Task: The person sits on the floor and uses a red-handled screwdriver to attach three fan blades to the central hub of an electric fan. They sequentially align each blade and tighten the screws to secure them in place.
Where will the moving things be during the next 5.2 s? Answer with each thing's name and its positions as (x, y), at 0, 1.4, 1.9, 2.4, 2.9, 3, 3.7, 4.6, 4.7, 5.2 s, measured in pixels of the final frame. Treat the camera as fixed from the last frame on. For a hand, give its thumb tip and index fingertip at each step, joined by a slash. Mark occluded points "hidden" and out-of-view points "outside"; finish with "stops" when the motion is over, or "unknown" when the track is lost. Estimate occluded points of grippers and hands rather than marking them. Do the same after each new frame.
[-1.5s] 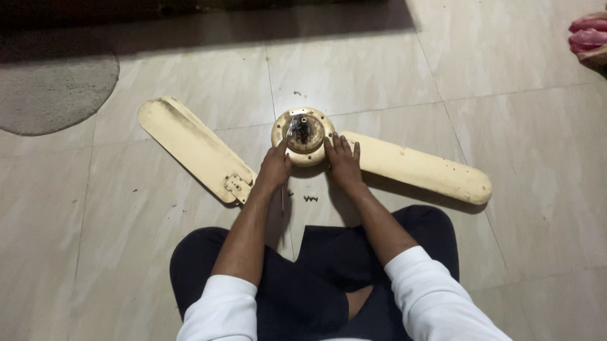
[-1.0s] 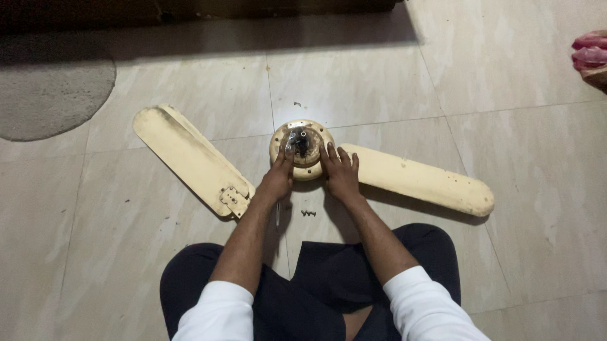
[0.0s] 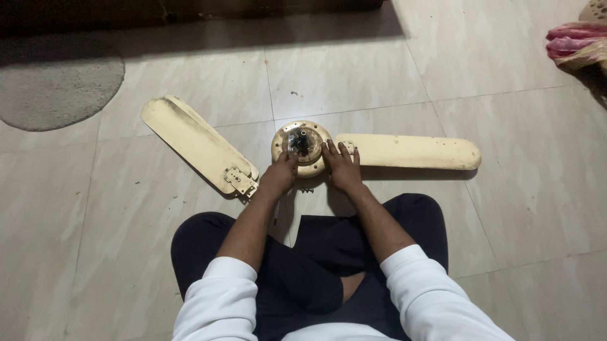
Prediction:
cream fan blade: (199, 146) (199, 146) (199, 146) (191, 135) (194, 123) (204, 107) (267, 91) (259, 87) (261, 89) (263, 92)
red-handled screwdriver: (277, 208) (290, 195) (255, 153) (254, 153) (252, 148) (252, 147) (282, 157) (281, 161) (282, 164) (283, 170)
left hand: (292, 171)/(296, 157) (304, 163)/(305, 152) (242, 116)/(240, 114) (241, 115)/(235, 115) (238, 112)/(232, 113) (236, 112)/(228, 114) (279, 125)/(284, 129) (282, 131)/(282, 131) (284, 134)/(282, 132) (283, 140)/(281, 136)
right hand: (330, 175)/(323, 144) (311, 165)/(309, 154) (257, 178)/(268, 169) (250, 185)/(261, 178) (252, 157)/(252, 161) (257, 144)/(254, 148) (301, 123)/(295, 126) (299, 134)/(302, 134) stops

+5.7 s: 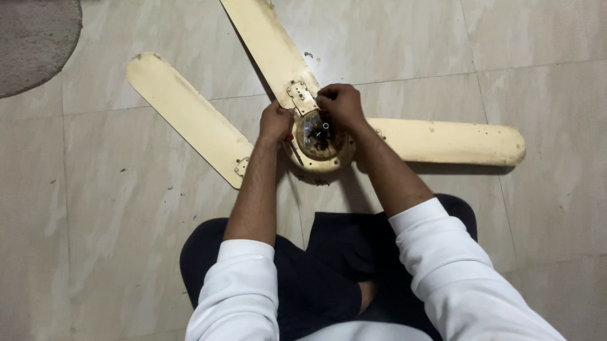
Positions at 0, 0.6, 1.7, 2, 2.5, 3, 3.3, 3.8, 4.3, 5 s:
cream fan blade: (268, 50) (278, 58) (278, 58) (278, 58) (268, 45) (265, 37) (266, 36) (265, 37) (266, 36) (270, 40)
red-handled screwdriver: (291, 143) (275, 176) (293, 178) (301, 172) (293, 146) (284, 142) (287, 135) (283, 123) stops
small dark screw: hidden hidden (328, 150) (331, 137) (336, 106) (311, 84) (311, 83) (309, 86) stops
left hand: (294, 110)/(292, 107) (299, 147)/(297, 132) (321, 150)/(322, 141) (332, 139)/(330, 132) (290, 104)/(289, 102) (298, 94)/(290, 102) (296, 94)/(291, 97) (284, 86)/(285, 91) (282, 86)/(286, 89) (281, 88)/(282, 87)
right hand: (319, 100)/(320, 95) (333, 153)/(333, 150) (331, 153)/(333, 149) (333, 137)/(334, 135) (337, 106)/(336, 102) (314, 86)/(314, 82) (314, 86)/(314, 82) (312, 89)/(313, 83) (309, 92)/(308, 85) (310, 91)/(308, 87)

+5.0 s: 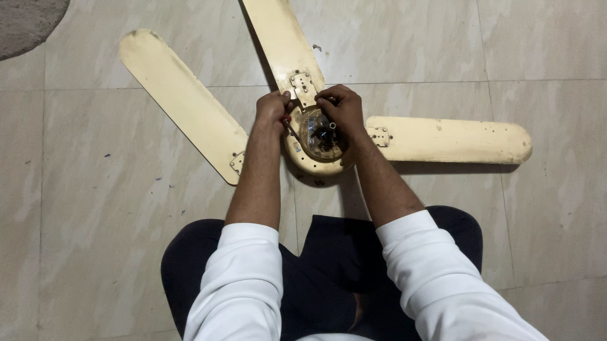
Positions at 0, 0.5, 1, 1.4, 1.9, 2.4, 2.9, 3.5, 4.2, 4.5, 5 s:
cream fan blade: (282, 45) (281, 44) (281, 46) (278, 45) (265, 39) (268, 34) (265, 38) (277, 35) (263, 28) stops
red-handled screwdriver: (288, 126) (288, 127) (287, 129) (287, 128) (286, 131) (286, 131) (288, 134) (290, 115) (295, 84) stops
left hand: (289, 94)/(289, 93) (288, 95)/(289, 99) (290, 96)/(291, 101) (289, 97)/(291, 102) (288, 100)/(290, 106) (287, 99)/(288, 106) (288, 101)/(288, 108) (291, 103)/(284, 81) (297, 73)/(285, 53) (299, 74)/(290, 58) (303, 77)/(294, 61)

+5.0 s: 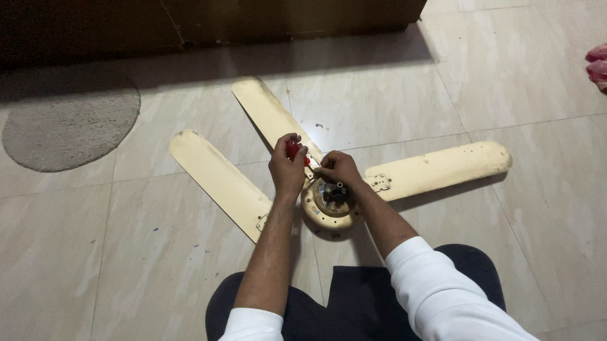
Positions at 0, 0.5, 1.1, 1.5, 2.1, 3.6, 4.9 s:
red-handled screwdriver: (300, 156) (300, 156) (300, 155) (300, 156) (299, 155) (300, 151) (319, 147)
left hand: (304, 148)/(296, 137) (306, 149)/(298, 138) (304, 147)/(296, 136) (304, 147)/(296, 135) (303, 146)/(296, 135) (306, 144)/(298, 132) (319, 146)/(322, 128)
right hand: (316, 171)/(325, 167) (316, 171)/(325, 168) (320, 171)/(321, 162) (319, 170)/(323, 164) (317, 171)/(321, 166) (320, 160)/(325, 162) (316, 159)/(316, 155)

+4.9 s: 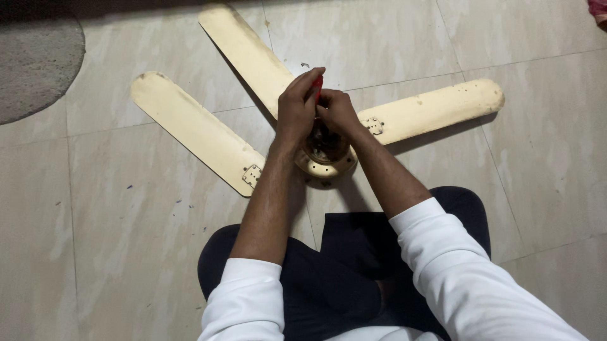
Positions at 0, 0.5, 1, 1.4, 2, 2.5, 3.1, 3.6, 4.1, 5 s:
red-handled screwdriver: (317, 90) (314, 95) (317, 86) (310, 90) (304, 92) (303, 93) (307, 95) (307, 90) (307, 95) (289, 94)
left hand: (316, 89)/(321, 67) (320, 90)/(320, 74) (314, 103)/(309, 76) (314, 92)/(315, 82) (309, 94)/(311, 82) (310, 96)/(309, 83) (316, 100)/(310, 89) (308, 94)/(312, 83) (306, 99)/(312, 83) (292, 98)/(287, 94)
right hand: (310, 106)/(309, 101) (311, 110)/(308, 88) (306, 96)/(318, 83) (322, 83)/(304, 76) (310, 84)/(309, 78) (300, 86)/(317, 82) (301, 82)/(326, 89) (314, 79)/(312, 87) (306, 78)/(325, 92) (338, 129)/(339, 127)

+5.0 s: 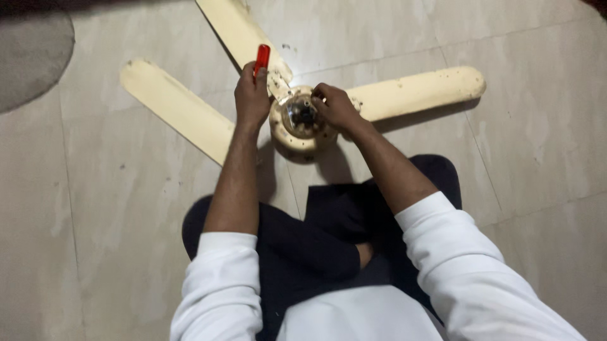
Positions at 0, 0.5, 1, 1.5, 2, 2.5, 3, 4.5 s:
cream fan motor hub with one blade: (302, 118) (302, 118) (302, 118) (302, 118) (307, 118) (307, 126) (303, 130) (297, 131)
cream fan blade: (239, 34) (239, 34) (239, 34) (239, 34) (239, 34) (261, 36) (254, 34) (231, 41)
red-handled screwdriver: (261, 64) (268, 118) (281, 124) (283, 119) (277, 109) (258, 97) (258, 100) (252, 94)
small dark screw: hidden hidden hidden hidden hidden (296, 82) (282, 84) (274, 102)
left hand: (263, 68)/(260, 64) (269, 132)/(263, 126) (289, 133)/(277, 127) (287, 131)/(277, 124) (284, 118)/(273, 116) (272, 104)/(263, 101) (271, 106)/(262, 94) (267, 106)/(258, 89)
right hand: (313, 100)/(315, 98) (303, 136)/(302, 128) (290, 156)/(294, 159) (287, 160)/(288, 158) (296, 119)/(300, 114) (298, 81)/(299, 78) (284, 83)/(285, 80) (279, 99)/(279, 96)

